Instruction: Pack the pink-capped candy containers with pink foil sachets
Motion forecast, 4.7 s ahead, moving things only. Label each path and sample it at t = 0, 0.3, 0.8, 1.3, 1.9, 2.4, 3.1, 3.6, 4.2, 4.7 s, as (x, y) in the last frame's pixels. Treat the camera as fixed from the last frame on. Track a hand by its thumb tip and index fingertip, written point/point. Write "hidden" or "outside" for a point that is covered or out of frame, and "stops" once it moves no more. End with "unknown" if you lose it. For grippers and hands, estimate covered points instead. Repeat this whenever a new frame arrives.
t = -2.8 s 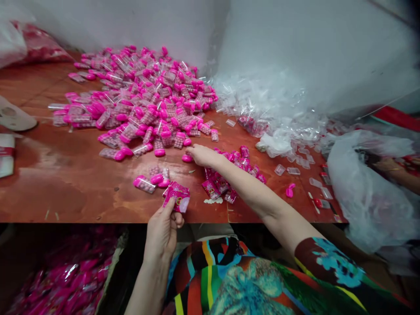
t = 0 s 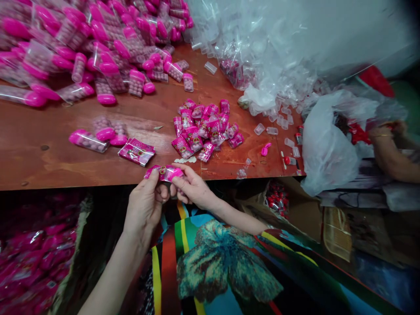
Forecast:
pink-capped candy container: (177, 175) (176, 177) (170, 179) (168, 177) (173, 166) hidden hidden hidden hidden hidden
pink foil sachet: (158, 173) (158, 172) (149, 171) (156, 170) (169, 164) hidden hidden hidden hidden hidden
pink foil sachet: hidden hidden hidden hidden hidden (131, 151) (128, 144) (116, 140) (109, 158) (68, 175)
left hand: (162, 168)/(164, 181) (173, 173)/(170, 191) (164, 170)/(164, 190) (170, 173)/(172, 186) (172, 172)/(175, 183) (142, 157)/(146, 161) (138, 149)/(137, 156) (124, 149)/(124, 166) (111, 161)/(113, 177) (68, 171)/(76, 180)
right hand: (171, 178)/(170, 166) (170, 184)/(169, 168) (174, 186)/(171, 172) (170, 182)/(167, 167) (176, 175)/(174, 156) (138, 147)/(144, 147) (141, 142)/(138, 146) unknown

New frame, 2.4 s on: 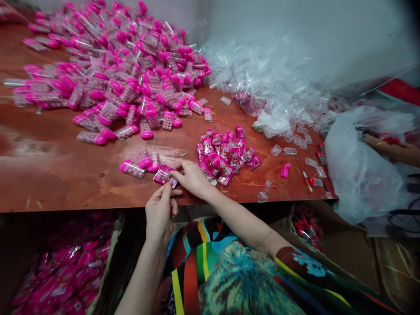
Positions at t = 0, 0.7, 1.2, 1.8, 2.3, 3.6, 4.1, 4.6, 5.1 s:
pink-capped candy container: (144, 160) (144, 160) (144, 160) (144, 160) (144, 160) (177, 183) (191, 193) (191, 201) (196, 198)
pink foil sachet: (165, 175) (164, 170) (157, 168) (150, 182) (121, 197) (151, 201) (173, 194) (178, 191) (183, 191)
left hand: (175, 182)/(175, 183) (173, 175)/(170, 180) (163, 176)/(161, 189) (153, 186)/(152, 199) (124, 195)/(126, 201) (152, 196)/(148, 205) (177, 189)/(173, 201) (186, 192)/(185, 204) (195, 195)/(191, 210)

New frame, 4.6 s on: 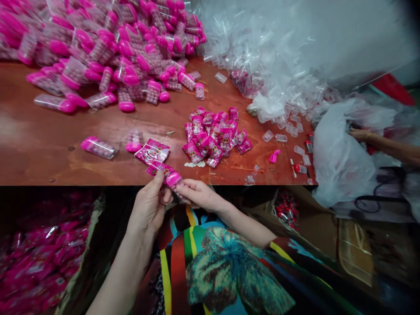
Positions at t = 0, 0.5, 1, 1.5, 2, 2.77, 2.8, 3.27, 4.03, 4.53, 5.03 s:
pink-capped candy container: (134, 143) (134, 143) (134, 143) (134, 143) (134, 143) (134, 143) (134, 143) (134, 143) (182, 154) (194, 163) (197, 175)
pink foil sachet: (159, 170) (166, 171) (170, 173) hidden hidden hidden hidden hidden hidden hidden hidden
pink foil sachet: hidden hidden hidden (148, 153) (146, 149) (127, 153) (125, 154) (102, 170) (167, 167) (182, 174) (178, 173)
left hand: (168, 170)/(168, 184) (178, 174)/(174, 190) (173, 173)/(174, 186) (156, 169)/(165, 171) (152, 159)/(156, 165) (133, 160)/(133, 175) (130, 162)/(130, 176) (108, 171)/(107, 182) (171, 173)/(170, 181) (183, 170)/(181, 184) unknown
right hand: (175, 187)/(178, 195) (178, 186)/(179, 179) (174, 187)/(176, 174) (183, 150)/(197, 128) (155, 146)/(160, 152) (133, 157)/(144, 168) (131, 157)/(143, 168) (133, 139)/(120, 143) (169, 165)/(177, 153) (183, 171)/(189, 161) (201, 175)/(197, 174)

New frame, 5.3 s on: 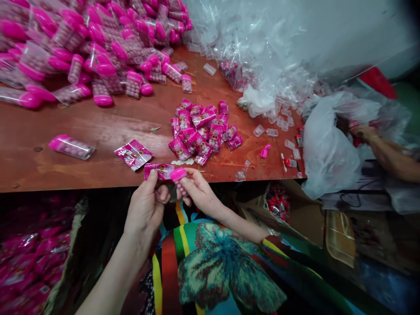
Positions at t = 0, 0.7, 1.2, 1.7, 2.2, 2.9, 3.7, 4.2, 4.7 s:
pink-capped candy container: (180, 177) (177, 178) (171, 181) (171, 181) (171, 184) (169, 178) (170, 174) hidden hidden
pink-capped candy container: (72, 147) (72, 147) (72, 147) (72, 147) (72, 147) (72, 147) (72, 147) (72, 147) (59, 152)
pink foil sachet: (159, 172) (155, 172) (151, 173) (148, 169) (154, 172) (158, 169) (164, 170) hidden hidden
left hand: (159, 167)/(158, 184) (157, 168)/(158, 185) (169, 171)/(169, 191) (168, 172)/(167, 190) (169, 174)/(175, 184) (166, 172)/(171, 186) (169, 175)/(173, 188) (155, 178)/(161, 188) (154, 179)/(158, 191)
right hand: (181, 178)/(180, 173) (177, 182)/(179, 169) (171, 186)/(172, 170) (174, 185)/(172, 170) (174, 186)/(171, 170) (173, 187)/(172, 169) (171, 181)/(169, 170) (106, 146)/(103, 143) (53, 155)/(48, 147)

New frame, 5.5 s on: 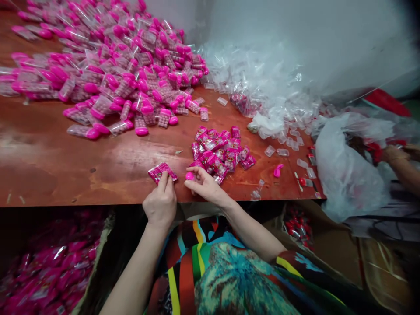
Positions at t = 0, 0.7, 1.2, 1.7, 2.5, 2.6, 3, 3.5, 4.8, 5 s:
pink-capped candy container: (192, 179) (193, 172) (206, 170) (200, 180) (201, 193) (197, 194) (195, 197) stops
pink foil sachet: (163, 173) (177, 179) (192, 172) (185, 183) (176, 191) (177, 190) (179, 190) (183, 190) (187, 190) (188, 193)
left hand: (172, 186)/(173, 177) (176, 189)/(172, 183) (176, 187)/(176, 185) (191, 189)/(187, 197) (181, 189)/(175, 202) (180, 189)/(175, 203) (182, 190)/(182, 205) (196, 193)/(195, 207) (193, 191)/(193, 202) (195, 192)/(191, 203)
right hand: (183, 182)/(187, 171) (184, 180)/(185, 169) (198, 175)/(198, 164) (188, 189)/(190, 176) (200, 188)/(194, 179) (197, 196)/(194, 182) (192, 202)/(194, 186) (196, 200)/(193, 189) (200, 198)/(194, 188) (199, 203)/(195, 189)

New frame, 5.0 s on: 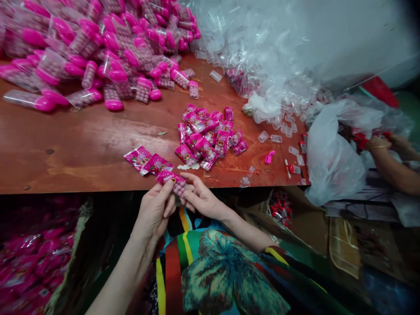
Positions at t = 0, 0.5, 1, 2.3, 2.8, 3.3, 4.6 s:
pink-capped candy container: (177, 186) (196, 154) hidden hidden hidden hidden hidden
pink-capped candy container: (194, 90) (194, 90) (194, 90) (188, 79) (175, 70) (168, 167) (182, 179)
pink foil sachet: (169, 180) (190, 151) hidden hidden hidden hidden hidden
pink foil sachet: (157, 165) (157, 165) (151, 164) (132, 131) (129, 136) (139, 163) (163, 165)
left hand: (176, 180)/(173, 192) (174, 181)/(177, 184) (159, 179)/(161, 182) (146, 142)/(136, 159) (143, 144)/(134, 161) (145, 161)/(144, 172) (175, 168)/(173, 185)
right hand: (182, 192)/(178, 176) (195, 167)/(195, 150) (158, 169)/(160, 159) (183, 78)/(186, 82) (178, 87)/(178, 90) (164, 176)/(164, 167) (177, 188)/(178, 164)

